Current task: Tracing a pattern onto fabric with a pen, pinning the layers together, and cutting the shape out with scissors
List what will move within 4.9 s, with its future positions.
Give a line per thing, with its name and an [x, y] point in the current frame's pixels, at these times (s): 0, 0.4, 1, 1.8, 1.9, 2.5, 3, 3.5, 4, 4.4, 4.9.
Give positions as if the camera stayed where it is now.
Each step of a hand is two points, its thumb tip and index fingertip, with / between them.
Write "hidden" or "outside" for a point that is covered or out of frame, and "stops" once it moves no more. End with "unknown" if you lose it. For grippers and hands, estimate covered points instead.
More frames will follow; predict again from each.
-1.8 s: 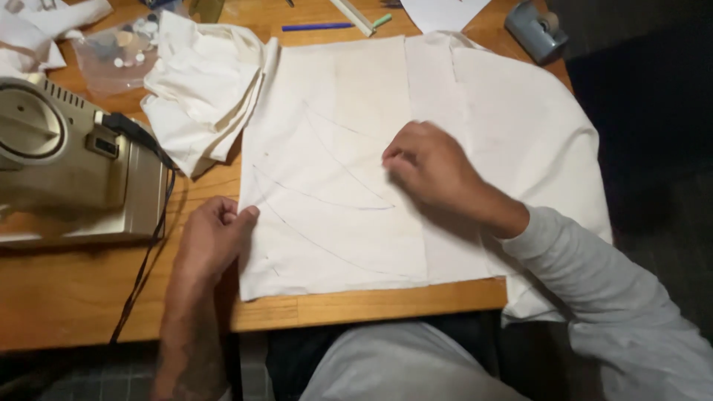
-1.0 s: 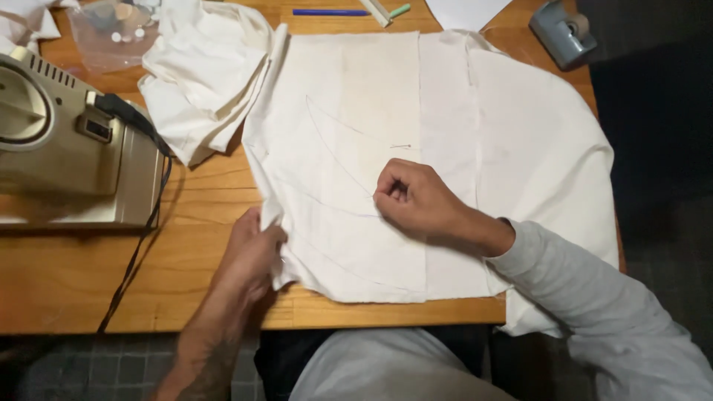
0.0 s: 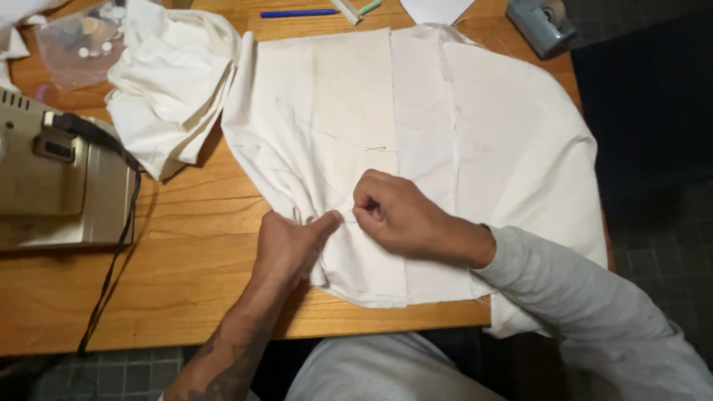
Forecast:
sewing pin: [351, 212] [348, 214] [349, 218] [349, 214] [349, 214] [354, 221] [337, 212] [341, 220] [336, 209] [336, 206] [336, 202]
left hand: [341, 221]/[313, 219] [341, 224]/[316, 219] [336, 221]/[313, 217] [333, 221]/[312, 216] [333, 218]/[313, 212] [331, 211]/[308, 206] [334, 212]/[308, 213] [329, 208]/[310, 212] [329, 210]/[311, 210] [322, 197]/[300, 199] [323, 188]/[299, 193]
right hand: [357, 210]/[366, 211] [356, 214]/[362, 217] [360, 218]/[368, 218] [359, 215]/[364, 216] [360, 215]/[364, 216] [364, 217]/[372, 215] [341, 210]/[354, 205] [346, 216]/[356, 210] [344, 207]/[349, 207] [342, 206]/[344, 204] [340, 204]/[341, 200]

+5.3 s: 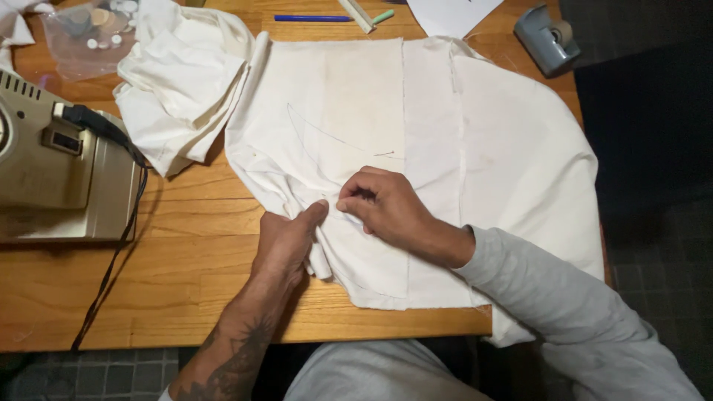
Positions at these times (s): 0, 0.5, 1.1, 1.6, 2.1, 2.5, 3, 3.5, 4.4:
white fabric with traced pattern: [408, 173] [398, 189] [402, 197] [410, 204] [408, 183] stops
sewing pin: [385, 154] [385, 154] [385, 148] [289, 125] [280, 126] [279, 125] [276, 126] [273, 127] [271, 121]
left hand: [330, 200]/[304, 202] [254, 247]/[234, 247] [275, 144]/[233, 121] [269, 125]/[248, 117] [273, 118]/[257, 103] [274, 114]/[265, 105] [275, 108]/[266, 99] [273, 108]/[266, 99] [267, 101]/[265, 97]
right hand: [344, 202]/[342, 200] [400, 155]/[398, 140] [395, 147]/[394, 148] [298, 126]/[306, 131] [290, 136]/[300, 138] [290, 136]/[299, 140] [287, 131]/[292, 136] [285, 131]/[289, 135] [280, 121]/[284, 120]

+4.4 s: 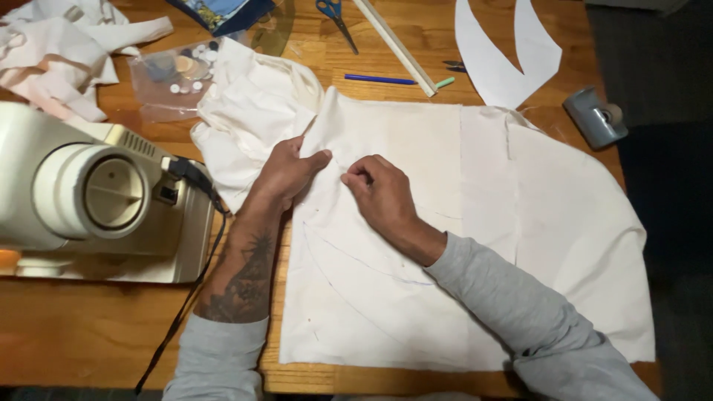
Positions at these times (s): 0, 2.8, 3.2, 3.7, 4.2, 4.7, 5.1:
sewing pin: hidden hidden [397, 154] [435, 160] [437, 157] [440, 154] [443, 175]
left hand: [330, 152]/[325, 146] [361, 196]/[344, 163] [349, 187]/[328, 157] [345, 146]/[308, 111] [347, 147]/[312, 96] [422, 187]/[423, 166] [418, 184]/[423, 164]
right hand: [347, 175]/[351, 174] outside [398, 149]/[410, 157] [438, 158]/[440, 169] [428, 155]/[428, 154] [443, 153]/[441, 155] [448, 181]/[447, 181]

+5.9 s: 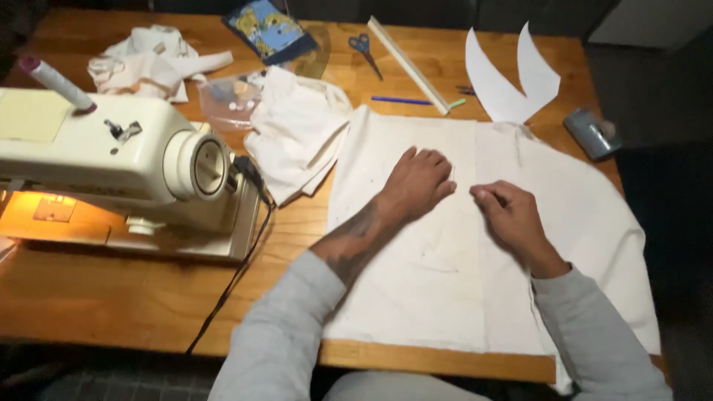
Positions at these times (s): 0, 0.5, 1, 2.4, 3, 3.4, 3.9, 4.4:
white fabric with traced pattern: [474, 239] [474, 239] [466, 256] [474, 256] stops
sewing pin: [469, 192] [472, 196] [475, 201] [471, 211] [466, 202] [464, 203] [462, 203] [465, 198]
left hand: [454, 190]/[446, 181] [470, 191]/[474, 191] [458, 193]/[468, 189] [462, 197]/[452, 175] [462, 194]/[457, 180] [465, 195]/[460, 179] [465, 193]/[462, 180] [459, 188]/[459, 177]
right hand: [474, 196]/[470, 194] [482, 202]/[480, 203] [480, 202]/[479, 201] [474, 208]/[483, 215] [474, 205]/[482, 212] [469, 205]/[473, 209] [470, 205]/[474, 200] [470, 204]/[472, 201]

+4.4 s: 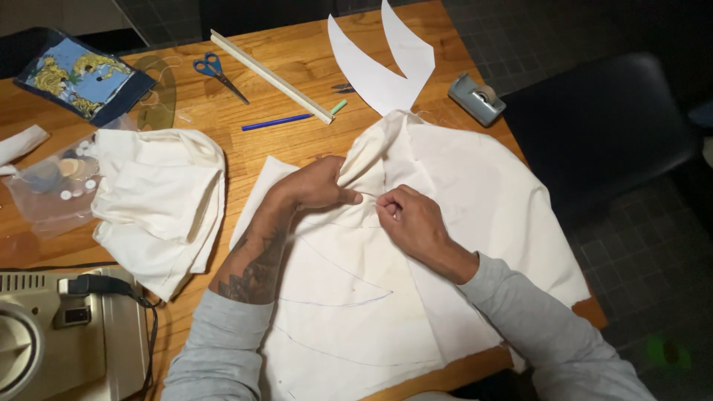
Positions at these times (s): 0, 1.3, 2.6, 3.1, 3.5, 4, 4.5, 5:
sewing pin: [363, 217] [363, 217] [363, 229] [317, 190] [309, 179] [303, 183] [300, 182] [298, 177]
left hand: [361, 199]/[360, 184] [356, 195]/[358, 182] [319, 198]/[316, 172] [288, 175]/[286, 159] [291, 178]/[289, 164] stops
right hand: [380, 208]/[381, 205] [385, 208]/[385, 211] [361, 236]/[368, 235] [318, 188]/[316, 184] [310, 179]/[307, 175] [307, 185]/[304, 180] stops

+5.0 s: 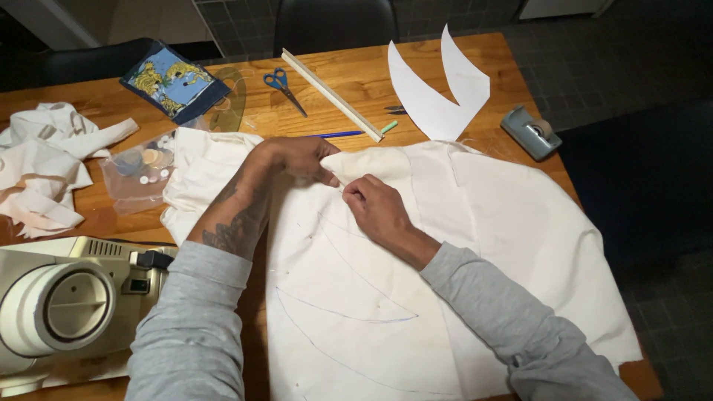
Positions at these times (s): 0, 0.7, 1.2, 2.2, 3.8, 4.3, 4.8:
blue-handled scissors: [284, 88] [284, 88] [284, 88] [301, 100] hidden hidden hidden
left hand: [336, 184]/[336, 178] [335, 180]/[337, 171] [328, 172]/[330, 162] [295, 113]/[298, 111] outside unknown
right hand: [346, 195]/[348, 191] [350, 197]/[353, 196] [350, 194]/[350, 192] [379, 224]/[386, 180] outside outside outside

